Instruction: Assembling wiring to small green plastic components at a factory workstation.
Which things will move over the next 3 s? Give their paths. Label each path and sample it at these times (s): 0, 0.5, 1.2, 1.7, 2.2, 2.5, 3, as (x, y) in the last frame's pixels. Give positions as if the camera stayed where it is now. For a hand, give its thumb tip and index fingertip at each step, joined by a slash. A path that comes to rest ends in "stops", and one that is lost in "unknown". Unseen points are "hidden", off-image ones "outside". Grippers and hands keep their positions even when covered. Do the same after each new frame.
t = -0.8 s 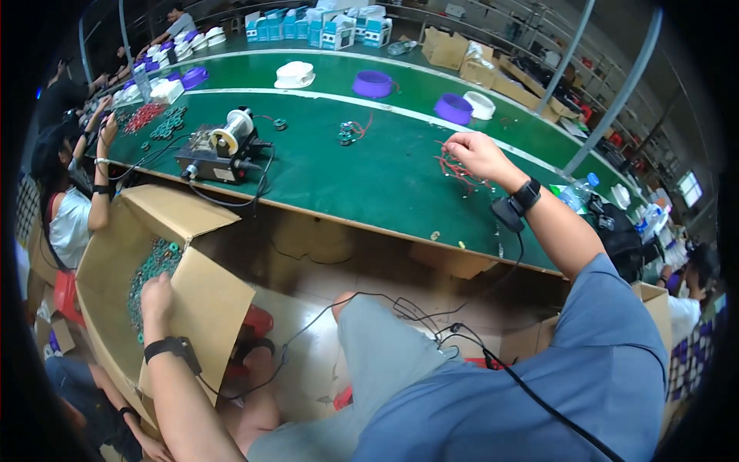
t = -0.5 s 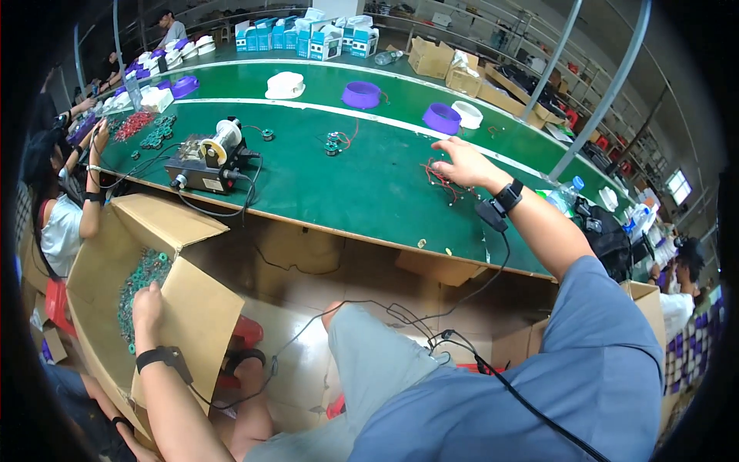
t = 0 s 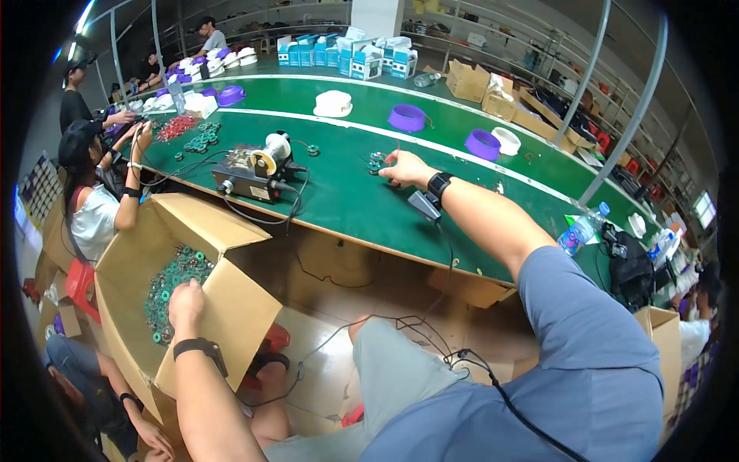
small green round component with red wire: (376, 159) (400, 173) (389, 203) (359, 361) (336, 326) (342, 338) (335, 343)
left hand: (192, 280)/(192, 291) (194, 278)/(193, 290) (190, 279)/(189, 289) (324, 377)/(320, 366) (344, 362)/(317, 337) (347, 361)/(326, 334) (336, 358)/(317, 342)
right hand: (380, 175)/(388, 168) (427, 177)/(431, 181) (392, 196)/(394, 197) (358, 366)/(362, 360) (340, 333)/(341, 340) (340, 330)/(343, 340) (349, 330)/(353, 337)

